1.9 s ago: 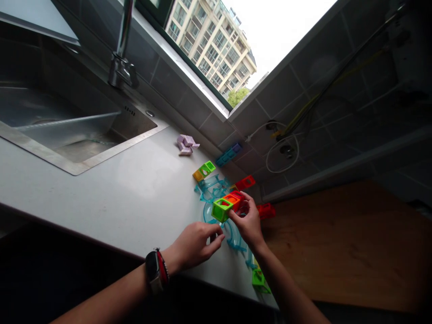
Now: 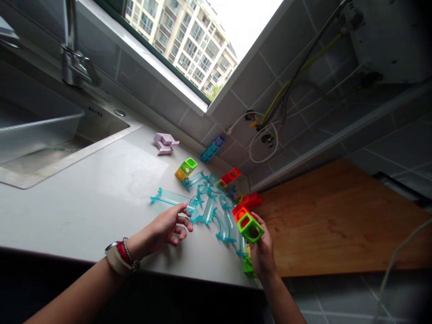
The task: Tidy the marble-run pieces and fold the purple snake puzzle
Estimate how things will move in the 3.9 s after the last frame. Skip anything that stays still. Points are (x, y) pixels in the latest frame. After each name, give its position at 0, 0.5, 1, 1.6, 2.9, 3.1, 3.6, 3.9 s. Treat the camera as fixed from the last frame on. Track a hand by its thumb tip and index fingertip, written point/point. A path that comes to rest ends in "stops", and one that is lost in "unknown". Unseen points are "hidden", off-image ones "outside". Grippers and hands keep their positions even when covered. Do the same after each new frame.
green cube block: (251, 229) (267, 225) (254, 224) (232, 209) (211, 252) stops
orange cube block: (243, 218) (249, 219) (235, 226) (218, 222) (210, 219) (211, 219) (215, 225) (217, 227)
red cube block: (238, 212) (235, 214) (218, 226) (204, 236) (196, 238) (197, 238) (202, 242) (204, 243)
left hand: (192, 202)/(189, 216) (190, 204)/(198, 217) (220, 237)/(214, 227) (217, 232)/(218, 224) (209, 221)/(212, 215) (211, 222)/(211, 215) (215, 229)/(213, 219) (218, 234)/(216, 222)
right hand: (254, 229)/(252, 216) (264, 229)/(251, 222) (251, 229)/(236, 224) (248, 230)/(237, 217) (210, 265)/(217, 239) (223, 268)/(229, 230) (253, 202)/(253, 203) (250, 199)/(250, 198)

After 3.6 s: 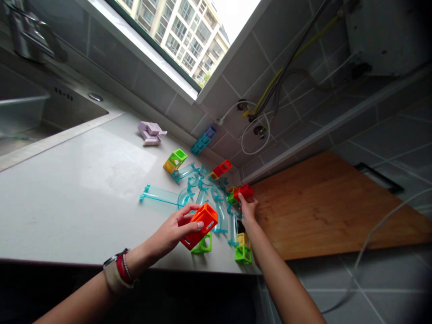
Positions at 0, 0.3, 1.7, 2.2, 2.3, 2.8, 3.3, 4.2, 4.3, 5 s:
orange cube block: (206, 218) (207, 220) (207, 220) (200, 213) (198, 211) (193, 205) (190, 201) (187, 197) stops
red cube block: (192, 236) (194, 237) (191, 224) (188, 226) (187, 224) (184, 220) (185, 219) (181, 220) (183, 221) (185, 226)
red cube block: (247, 192) (248, 191) (241, 216) (241, 213) (242, 206) (232, 200) (233, 207) (228, 249) (229, 249) (214, 241)
left hand: (205, 222)/(203, 212) (208, 227)/(206, 215) (208, 235)/(207, 214) (204, 221)/(199, 209) (202, 218)/(196, 207) (198, 212)/(193, 203) (195, 206)/(190, 199) (191, 200)/(187, 194) (190, 198)/(188, 196) (186, 196)/(186, 196)
right hand: (245, 194)/(245, 195) (242, 191)/(242, 191) (244, 226)/(237, 211) (250, 216)/(236, 207) (248, 207)/(238, 198) (237, 204)/(229, 195) (237, 213)/(235, 197) (220, 257)/(231, 239) (221, 255)/(233, 239) (201, 255)/(223, 231)

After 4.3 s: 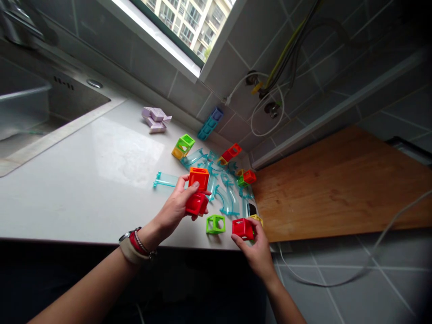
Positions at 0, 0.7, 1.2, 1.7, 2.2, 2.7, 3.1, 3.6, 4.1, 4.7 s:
orange cube block: (198, 180) (197, 179) (194, 175) (207, 194) (216, 223) (134, 212) (165, 196) (162, 198) (158, 200) (158, 200)
red cube block: (196, 204) (199, 209) (198, 205) (208, 221) (219, 230) (255, 218) (281, 226) (258, 231) (262, 261) (243, 152)
red cube block: (243, 229) (230, 223) (230, 224) (228, 225) (235, 239) (265, 225) (285, 231) (260, 235) (264, 248) (242, 162)
left hand: (201, 182)/(198, 181) (197, 180)/(197, 180) (193, 180)/(193, 176) (202, 209)/(201, 185) (214, 240)/(212, 205) (144, 225)/(130, 204) (175, 208)/(166, 180) (245, 240)/(260, 217) (252, 273)/(258, 244) (245, 171)/(238, 145)
right hand: (234, 235)/(245, 220) (217, 235)/(237, 213) (219, 230)/(233, 215) (216, 231)/(227, 215) (220, 249)/(228, 230) (259, 235)/(258, 216) (287, 247)/(280, 222) (262, 251)/(264, 223) (274, 276)/(266, 246) (288, 234)/(276, 220)

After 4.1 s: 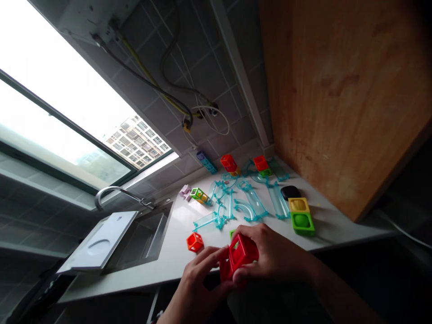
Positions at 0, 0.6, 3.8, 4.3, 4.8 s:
red cube block: (228, 268) (175, 193) (202, 165) stops
red cube block: (243, 252) (184, 195) (206, 169) (206, 167) (208, 170)
left hand: (233, 282)/(232, 251) (186, 204)/(180, 190) (206, 167)/(204, 165) (202, 166)/(200, 163) unknown
right hand: (234, 282)/(235, 251) (231, 232)/(226, 221) unknown

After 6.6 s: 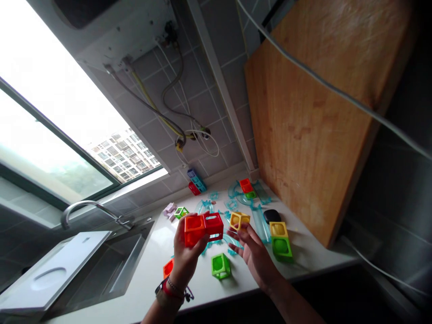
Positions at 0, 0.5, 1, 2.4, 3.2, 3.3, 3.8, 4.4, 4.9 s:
orange cube block: (194, 229) (190, 234) (200, 238) (194, 255) (190, 263) (190, 259) (141, 236) (149, 260) (152, 259)
red cube block: (213, 227) (209, 230) (219, 237) (216, 256) (220, 260) (220, 260) (226, 250) stops
left hand: (207, 235)/(194, 219) (203, 238)/(191, 223) (210, 243)/(199, 224) (201, 270)/(200, 242) (197, 280)/(199, 246) (196, 273)/(196, 242) (154, 235)/(147, 229) (160, 258)/(151, 257) (146, 241)/(142, 237)
right hand: (240, 231)/(237, 228) (237, 233)/(238, 224) (232, 237)/(227, 230) (214, 276)/(214, 247) (223, 259)/(216, 244) (223, 257)/(217, 242) (230, 246)/(223, 236) (228, 247)/(222, 238) (226, 249)/(221, 237)

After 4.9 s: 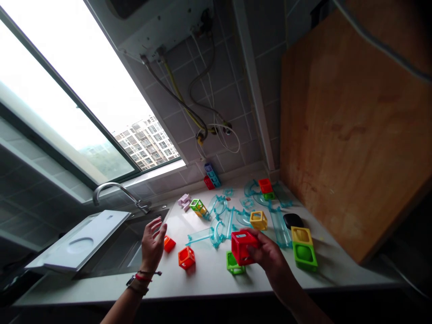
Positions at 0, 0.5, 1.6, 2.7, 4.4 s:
red cube block: (244, 247) (242, 240) (222, 221) (202, 175) (204, 174)
left hand: (166, 225)/(160, 220) (233, 256)/(238, 244) (218, 229)/(221, 224) (202, 175)/(200, 174) (207, 176)/(204, 174)

